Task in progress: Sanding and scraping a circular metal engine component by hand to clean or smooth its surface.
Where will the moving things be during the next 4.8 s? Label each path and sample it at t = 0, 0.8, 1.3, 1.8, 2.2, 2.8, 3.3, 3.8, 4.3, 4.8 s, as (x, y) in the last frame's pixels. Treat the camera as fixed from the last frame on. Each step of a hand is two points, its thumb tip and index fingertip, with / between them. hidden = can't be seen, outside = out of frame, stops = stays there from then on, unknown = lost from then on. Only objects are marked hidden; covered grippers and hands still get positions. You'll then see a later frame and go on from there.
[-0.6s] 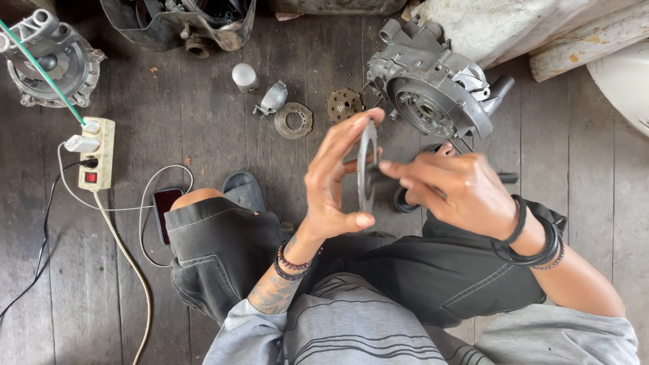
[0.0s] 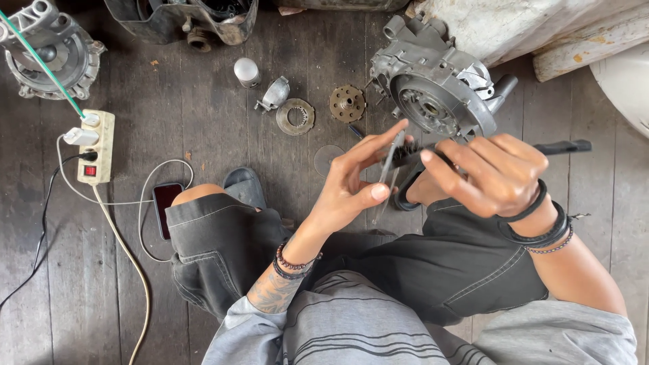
flat silver metal ring: (388, 172) (397, 172) (399, 172) (388, 175) (378, 159) (389, 166) (397, 161) (382, 158) (385, 158) (389, 161)
black-handled wire brush: (487, 151) (417, 201) (424, 172) (422, 173) (439, 140) (446, 136) (461, 126) (485, 126) (496, 110) (490, 114)
left hand: (387, 187)/(403, 125) (410, 233)/(402, 135) (407, 223)/(409, 128) (366, 204)/(398, 115) (363, 181)/(387, 106) (386, 196)/(396, 114) (406, 199)/(402, 115) (388, 205)/(386, 111) (398, 203)/(386, 112) (404, 207)/(390, 116)
right hand: (443, 148)/(424, 149) (420, 191)/(438, 204) (422, 163)/(434, 180) (425, 164)/(433, 179) (426, 147)/(427, 140) (415, 149)/(428, 140) (400, 160)/(431, 139) (420, 163)/(450, 136) (409, 134)/(451, 119) (410, 143)/(448, 122)

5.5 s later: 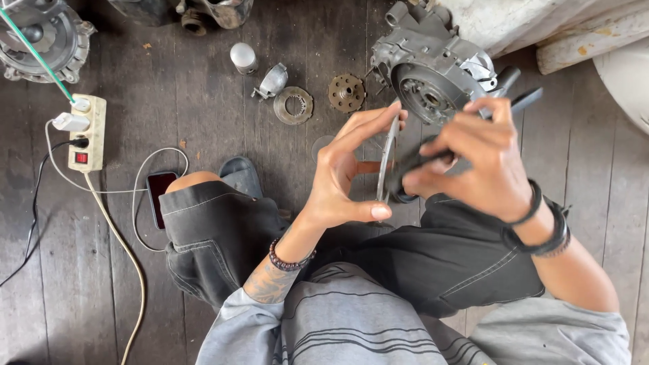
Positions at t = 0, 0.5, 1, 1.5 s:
flat silver metal ring: (387, 159) (383, 157) (394, 156) (401, 165)
black-handled wire brush: (467, 136) (472, 119) (432, 123) (430, 150)
left hand: (389, 209)/(396, 108) (373, 205)/(386, 98) (405, 223)/(397, 103) (409, 217)/(413, 122)
right hand: (401, 184)/(431, 159) (456, 121)/(460, 113) (417, 132)/(420, 134) (409, 154)/(418, 156)

